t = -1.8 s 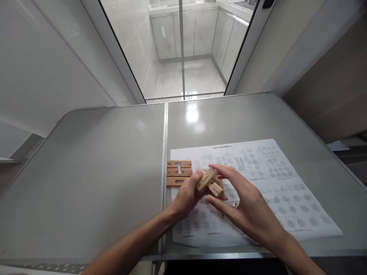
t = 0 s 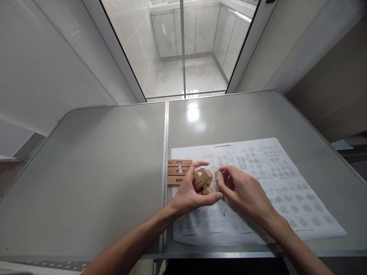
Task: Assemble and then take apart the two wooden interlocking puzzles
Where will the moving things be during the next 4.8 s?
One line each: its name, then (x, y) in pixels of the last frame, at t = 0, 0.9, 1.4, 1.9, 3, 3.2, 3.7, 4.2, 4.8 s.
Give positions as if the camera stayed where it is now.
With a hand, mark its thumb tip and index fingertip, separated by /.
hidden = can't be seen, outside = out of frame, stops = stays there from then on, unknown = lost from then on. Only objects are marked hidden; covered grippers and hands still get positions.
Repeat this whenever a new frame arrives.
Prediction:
light wooden block burr puzzle: (203, 181) (215, 178) (214, 180) (214, 178) (211, 175) (211, 175) (209, 173) (215, 175) (215, 179)
small notched light wooden block: (218, 178) (227, 172) (226, 175) (223, 177) (220, 174) (219, 174) (214, 177) (216, 174) (217, 177)
left hand: (224, 198)/(209, 167) (213, 174)/(218, 165) (215, 175)/(222, 165) (214, 175)/(221, 168) (213, 174)/(217, 165) (214, 176)/(217, 165) (211, 175)/(216, 166) (220, 192)/(215, 161) (225, 195)/(220, 169)
right hand: (218, 177)/(219, 181) (228, 175)/(228, 169) (225, 181)/(224, 174) (224, 182)/(221, 175) (222, 179)/(224, 176) (221, 180)/(225, 178) (217, 184)/(217, 179) (221, 176)/(223, 177) (220, 180)/(223, 180)

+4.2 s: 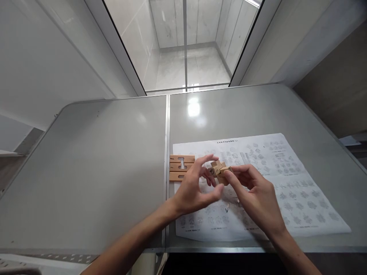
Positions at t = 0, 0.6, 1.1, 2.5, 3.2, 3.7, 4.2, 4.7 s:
light wooden block burr puzzle: (219, 172) (219, 176) (218, 177) (244, 166) (275, 143) (276, 141) stops
small notched light wooden block: (221, 171) (222, 174) (224, 175) (244, 166) (275, 143) (275, 141) hidden hidden
flat wooden slat with T-shaped notch: (181, 168) (181, 168) (181, 168) (181, 168) (181, 168) (181, 168) (181, 168) (188, 164)
flat wooden slat with oval slot: (178, 176) (178, 176) (178, 176) (178, 176) (178, 176) (178, 176) (185, 175) (189, 173)
left hand: (224, 188)/(219, 158) (229, 192)/(224, 165) (228, 199)/(222, 166) (224, 187)/(223, 160) (213, 177)/(216, 171) (213, 177)/(216, 172) (209, 172)/(210, 162) (185, 181)/(185, 156)
right hand: (225, 173)/(227, 173) (225, 176)/(228, 177) (231, 177)/(225, 175) (250, 168)/(251, 191) (276, 143)/(282, 151) (276, 144)/(286, 146) (262, 165)/(268, 178) (248, 189)/(249, 199)

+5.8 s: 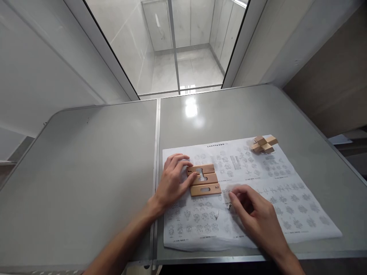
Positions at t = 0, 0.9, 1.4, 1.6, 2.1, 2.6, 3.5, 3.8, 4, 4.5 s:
flat wooden slat with T-shaped notch: (201, 168) (199, 167) (194, 162) (196, 165) (201, 169) (203, 170) (203, 171) (203, 171) (203, 171) (201, 173)
flat wooden slat with oval slot: (205, 189) (203, 196) (217, 188) (223, 182) (217, 175) (219, 171) (221, 171) (221, 171) (221, 171) (217, 174)
left hand: (196, 173)/(193, 169) (192, 169)/(190, 170) (185, 160)/(182, 167) (187, 161)/(186, 167) (195, 170)/(201, 168) (196, 172)/(203, 169) (196, 172)/(203, 171) stops
right hand: (230, 194)/(231, 200) (211, 201)/(212, 195) (220, 191)/(224, 196) (224, 185)/(223, 185) (219, 181)/(215, 175) (221, 181)/(217, 168) (221, 186)/(223, 166) (221, 187)/(223, 167) (222, 188)/(223, 167) (219, 190)/(221, 168)

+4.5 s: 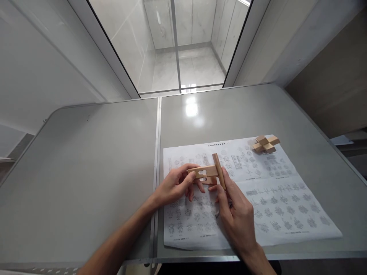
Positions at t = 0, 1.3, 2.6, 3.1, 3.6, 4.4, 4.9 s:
flat wooden slat with oval slot: (220, 172) (218, 171) (215, 171) (213, 171) (211, 172) (208, 171) (206, 172)
left hand: (198, 173)/(205, 171) (199, 176)/(208, 170) (200, 177)/(209, 170) (201, 178)/(210, 169) (201, 179)/(210, 170) (200, 177)/(210, 172) (202, 178)/(206, 184)
right hand: (220, 189)/(222, 167) (220, 189)/(222, 167) (218, 189)/(219, 167) (218, 189)/(216, 167) (218, 190)/(215, 168) (214, 190)/(210, 169) (213, 189)/(208, 169)

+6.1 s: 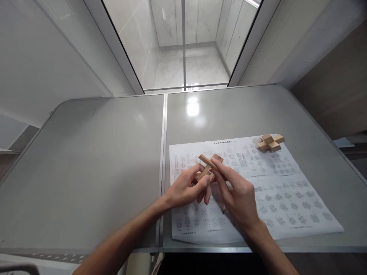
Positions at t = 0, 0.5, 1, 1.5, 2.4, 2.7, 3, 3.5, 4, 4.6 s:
flat wooden slat with T-shaped notch: (209, 167) (211, 168) (210, 168) (202, 156) (203, 156) (206, 160) (206, 162) (209, 164) (215, 169) (219, 174)
flat wooden slat with T-shaped notch: (211, 176) (211, 176) (211, 176) (211, 176) (226, 171) (219, 167) (218, 169) (217, 171) (214, 169) (219, 173)
flat wooden slat with oval slot: (210, 163) (211, 166) (211, 165) (206, 156) (206, 156) (207, 159) (208, 159) (209, 161) (215, 171) (220, 175)
left hand: (215, 177)/(208, 183) (214, 178)/(210, 184) (217, 178)/(211, 185) (205, 163)/(202, 170) (200, 161)/(200, 171) (203, 165)/(201, 174) (204, 167)/(202, 176) (205, 171)/(205, 178) (208, 173)/(205, 186) (210, 184)/(216, 196)
right hand: (217, 174)/(211, 159) (219, 176)/(212, 162) (218, 176)/(212, 162) (219, 179)/(216, 165) (227, 182)/(228, 174) (220, 177)/(224, 169) (220, 178)/(224, 170) (220, 179)/(224, 171) (221, 175)/(221, 175) (227, 174)/(222, 178)

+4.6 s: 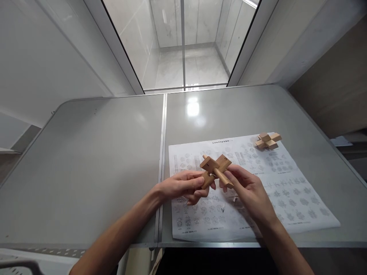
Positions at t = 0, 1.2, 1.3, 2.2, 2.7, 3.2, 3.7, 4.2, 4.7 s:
flat wooden slat with T-shaped notch: (216, 171) (279, 161) (288, 162) (293, 151) (300, 157) stops
flat wooden slat with T-shaped notch: (216, 170) (282, 160) (290, 160) (293, 152) (302, 156) stops
flat wooden slat with oval slot: (217, 171) (280, 163) (287, 164) (294, 152) (303, 159) stops
left hand: (206, 180)/(213, 192) (203, 168)/(201, 177) (201, 165)/(199, 173) (202, 166)/(199, 171) (201, 167)/(199, 170) (195, 162)/(194, 166) (180, 146)/(179, 151) (180, 146)/(176, 153) (180, 145)/(176, 153)
right hand: (224, 171)/(219, 175) (285, 170)/(282, 175) (288, 170)/(287, 175) (305, 159)/(300, 164) (269, 161)/(264, 167) (254, 149)/(250, 159) (246, 152)/(245, 163) (252, 151)/(254, 164) (269, 139)/(261, 151)

